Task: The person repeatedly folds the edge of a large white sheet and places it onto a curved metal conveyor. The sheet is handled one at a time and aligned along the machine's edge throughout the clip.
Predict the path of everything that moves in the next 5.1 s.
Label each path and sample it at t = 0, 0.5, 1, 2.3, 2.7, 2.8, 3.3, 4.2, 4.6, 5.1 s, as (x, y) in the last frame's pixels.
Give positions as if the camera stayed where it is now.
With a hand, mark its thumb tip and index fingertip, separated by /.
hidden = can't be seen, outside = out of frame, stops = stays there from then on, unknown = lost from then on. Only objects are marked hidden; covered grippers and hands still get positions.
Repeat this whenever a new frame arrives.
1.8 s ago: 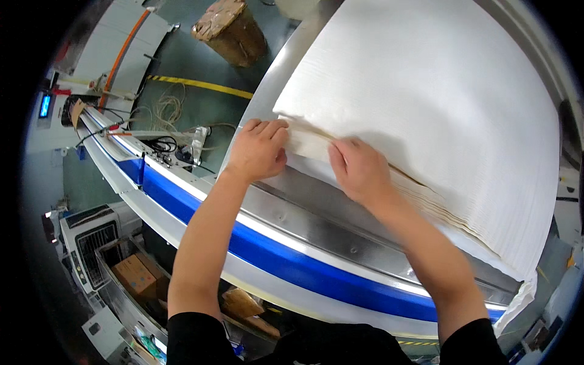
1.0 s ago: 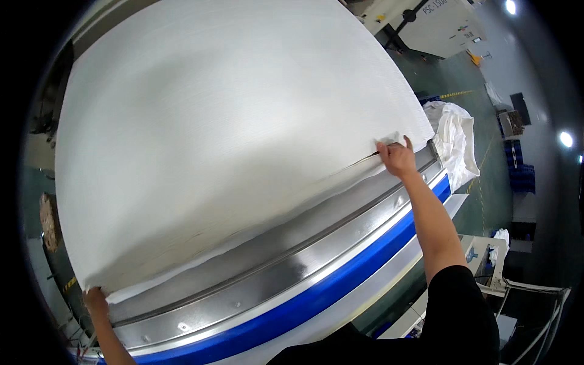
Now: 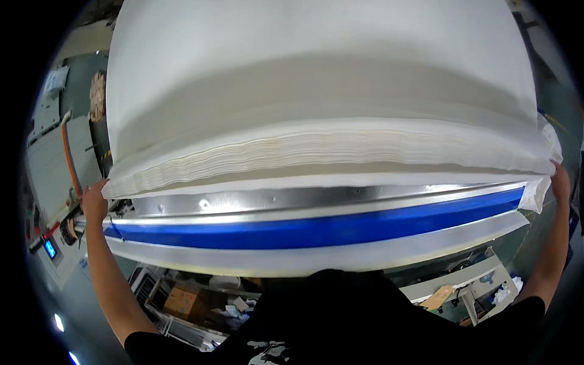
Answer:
strip of stacked white sheets: (328, 151) (339, 235) (304, 234) (126, 240) (126, 240) (126, 240) (126, 240) (126, 240) hidden hidden
left hand: (101, 196)/(106, 182) (155, 252)/(158, 248) (138, 233)/(135, 231) (176, 164)/(166, 156) (178, 163)/(166, 155) (179, 163)/(167, 154) (153, 159)/(136, 154) (145, 160)/(136, 152) (144, 158)/(129, 143) (144, 158)/(138, 149)
right hand: (552, 171)/(550, 159) (518, 216)/(517, 214) (511, 220)/(512, 220) (224, 147)/(230, 141) (138, 128)/(142, 122) (139, 126)/(144, 121) (138, 124)/(142, 119) (140, 121)/(144, 117) (139, 122)/(144, 117) (137, 125)/(141, 121)

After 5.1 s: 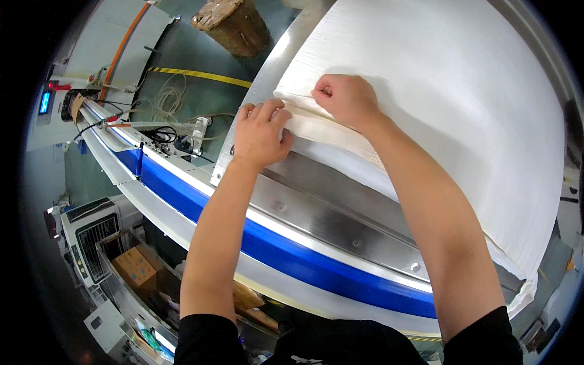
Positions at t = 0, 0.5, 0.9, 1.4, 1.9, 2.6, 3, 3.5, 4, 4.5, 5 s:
strip of stacked white sheets: (365, 149) (423, 186) (414, 182) (448, 219) (471, 235) (397, 200) (394, 189) (436, 219) (464, 249) (462, 245) (426, 292)
left hand: (282, 131)/(288, 116) (276, 132)/(283, 106) (276, 136)/(281, 122) (273, 139)/(287, 117) (237, 111)/(239, 104) (240, 124)/(248, 116) (255, 123)/(260, 114) (237, 120)/(249, 114) (197, 108)/(200, 101) (193, 117)/(202, 108) (148, 165)/(165, 157)
right hand: (317, 94)/(319, 93) (397, 164)/(398, 161) (367, 157)/(368, 148) (435, 202)/(436, 202) (514, 256)/(507, 261) (511, 265)/(513, 261) (291, 171)/(284, 150) (452, 222)/(446, 229) (517, 272)/(512, 278) (518, 290)/(519, 284) (513, 324)/(515, 316)

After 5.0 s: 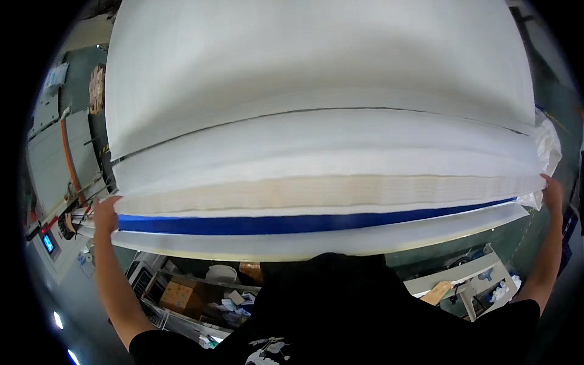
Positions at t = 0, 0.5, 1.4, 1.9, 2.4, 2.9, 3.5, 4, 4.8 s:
strip of stacked white sheets: (333, 182) (333, 221) (333, 213) (238, 206) (238, 206) (238, 206) (238, 206) (238, 206) hidden
strip of stacked white sheets: hidden hidden hidden hidden hidden hidden (273, 85) (341, 105) (357, 137)
left hand: (111, 210)/(118, 198) (155, 237)/(156, 236) (166, 192)/(164, 183) (170, 156)/(159, 150) (183, 147)/(171, 139) (186, 147)/(174, 138) (149, 135)/(137, 123) (146, 156)/(141, 137) (128, 151)/(127, 146)
right hand: (545, 186)/(543, 175) (518, 213)/(518, 212) (484, 210)/(485, 197) (436, 171)/(438, 169) (153, 124)/(158, 118) (139, 111)/(145, 106) (140, 108)/(144, 103) (243, 98)/(259, 97) (526, 131)/(524, 130)

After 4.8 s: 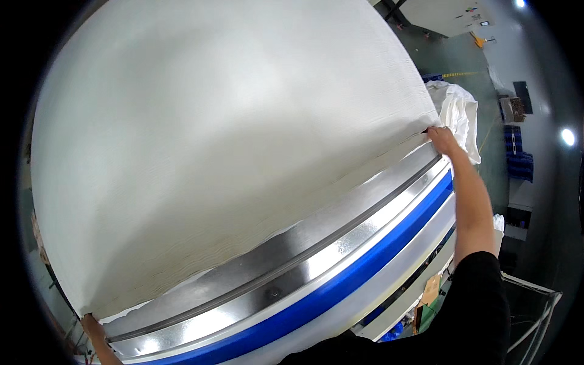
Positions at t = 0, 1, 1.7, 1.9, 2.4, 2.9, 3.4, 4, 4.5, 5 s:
strip of stacked white sheets: (269, 224) (279, 282) (276, 303) (282, 303) (289, 292) (249, 315) stops
left hand: (91, 315)/(88, 310) outside outside outside/(121, 362) (132, 347)/(131, 346) (127, 337)/(120, 332) (122, 315)/(112, 309) (125, 315)/(113, 310) (111, 316)/(97, 313) (97, 310)/(83, 303)
right hand: (427, 135)/(425, 133) (472, 171)/(464, 163) (456, 194)/(457, 195) (455, 199)/(456, 197) (434, 216)/(429, 205) (412, 221)/(413, 208) (187, 290)/(190, 280) (83, 293)/(83, 286) (82, 291)/(83, 287) (81, 287)/(82, 284)

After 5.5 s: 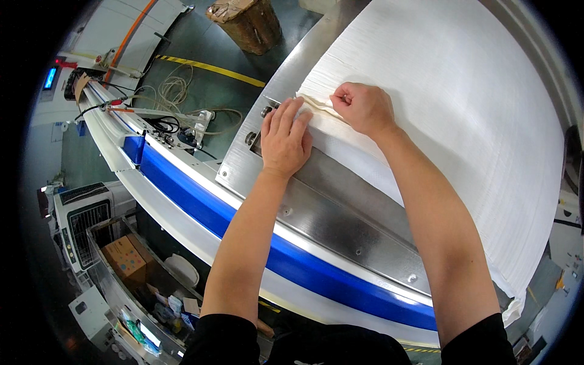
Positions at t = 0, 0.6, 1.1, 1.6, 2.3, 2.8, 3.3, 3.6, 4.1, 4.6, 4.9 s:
strip of stacked white sheets: (374, 160) (378, 164) (430, 219) (440, 219) (434, 259) (450, 261) (407, 312) (396, 317) (394, 307) (434, 318) (417, 341)
left hand: (302, 129)/(309, 114) (298, 140)/(304, 126) (285, 146)/(299, 125) (293, 124)/(290, 119) (227, 115)/(231, 104) (236, 112)/(252, 103) (190, 216)/(198, 209) (202, 232)/(200, 230) (192, 188)/(188, 178) (261, 216)/(253, 205) (304, 235)/(300, 222)
right hand: (336, 99)/(340, 100) (337, 98)/(342, 98) (420, 199)/(423, 200) (505, 272)/(498, 275) (503, 299)/(502, 295) (516, 312)/(517, 306) (489, 341)/(489, 337) (478, 345)/(477, 344) (471, 345)/(472, 345) (456, 329)/(460, 320) (456, 328)/(461, 324)

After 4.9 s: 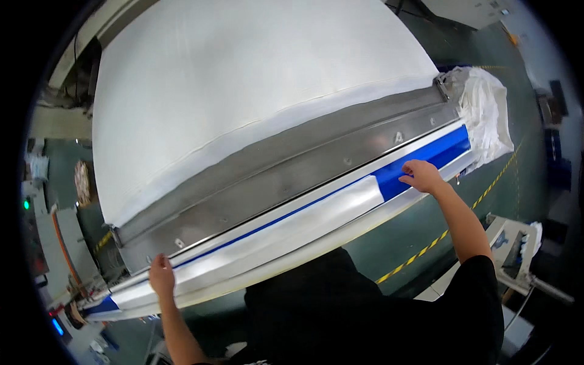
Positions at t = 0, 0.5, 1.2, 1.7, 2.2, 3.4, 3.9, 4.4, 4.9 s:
left hand: (166, 259)/(163, 255) (351, 250)/(355, 244) (462, 227)/(462, 224) (492, 161)/(489, 157) (473, 120)/(466, 116) (432, 97)/(425, 104) (431, 92)/(426, 99) (436, 83)/(432, 91) (459, 109)/(456, 113)
right hand: (402, 181)/(406, 172) (374, 277)/(374, 276) (448, 232)/(446, 232) (468, 212)/(467, 215) (480, 110)/(479, 112) (421, 66)/(412, 63) (421, 63)/(410, 61) (419, 62)/(413, 61) (426, 69)/(419, 68)

